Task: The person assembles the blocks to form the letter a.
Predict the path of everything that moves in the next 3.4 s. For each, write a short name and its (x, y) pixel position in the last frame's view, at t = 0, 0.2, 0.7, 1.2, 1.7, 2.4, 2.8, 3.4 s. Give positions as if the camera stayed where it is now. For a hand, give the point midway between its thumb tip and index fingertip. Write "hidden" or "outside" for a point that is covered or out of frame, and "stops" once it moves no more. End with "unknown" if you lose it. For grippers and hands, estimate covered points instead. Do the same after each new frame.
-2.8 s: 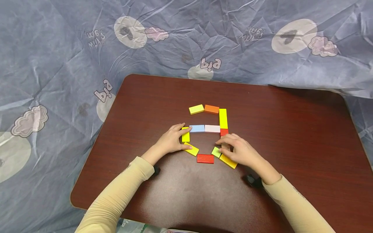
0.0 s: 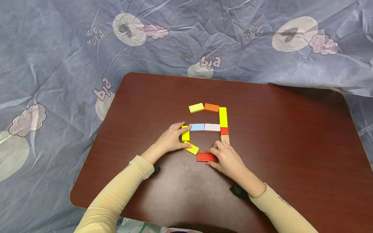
right hand: (212, 159) (212, 159) (212, 158) (215, 154) (239, 131) (233, 134) (232, 135) unknown

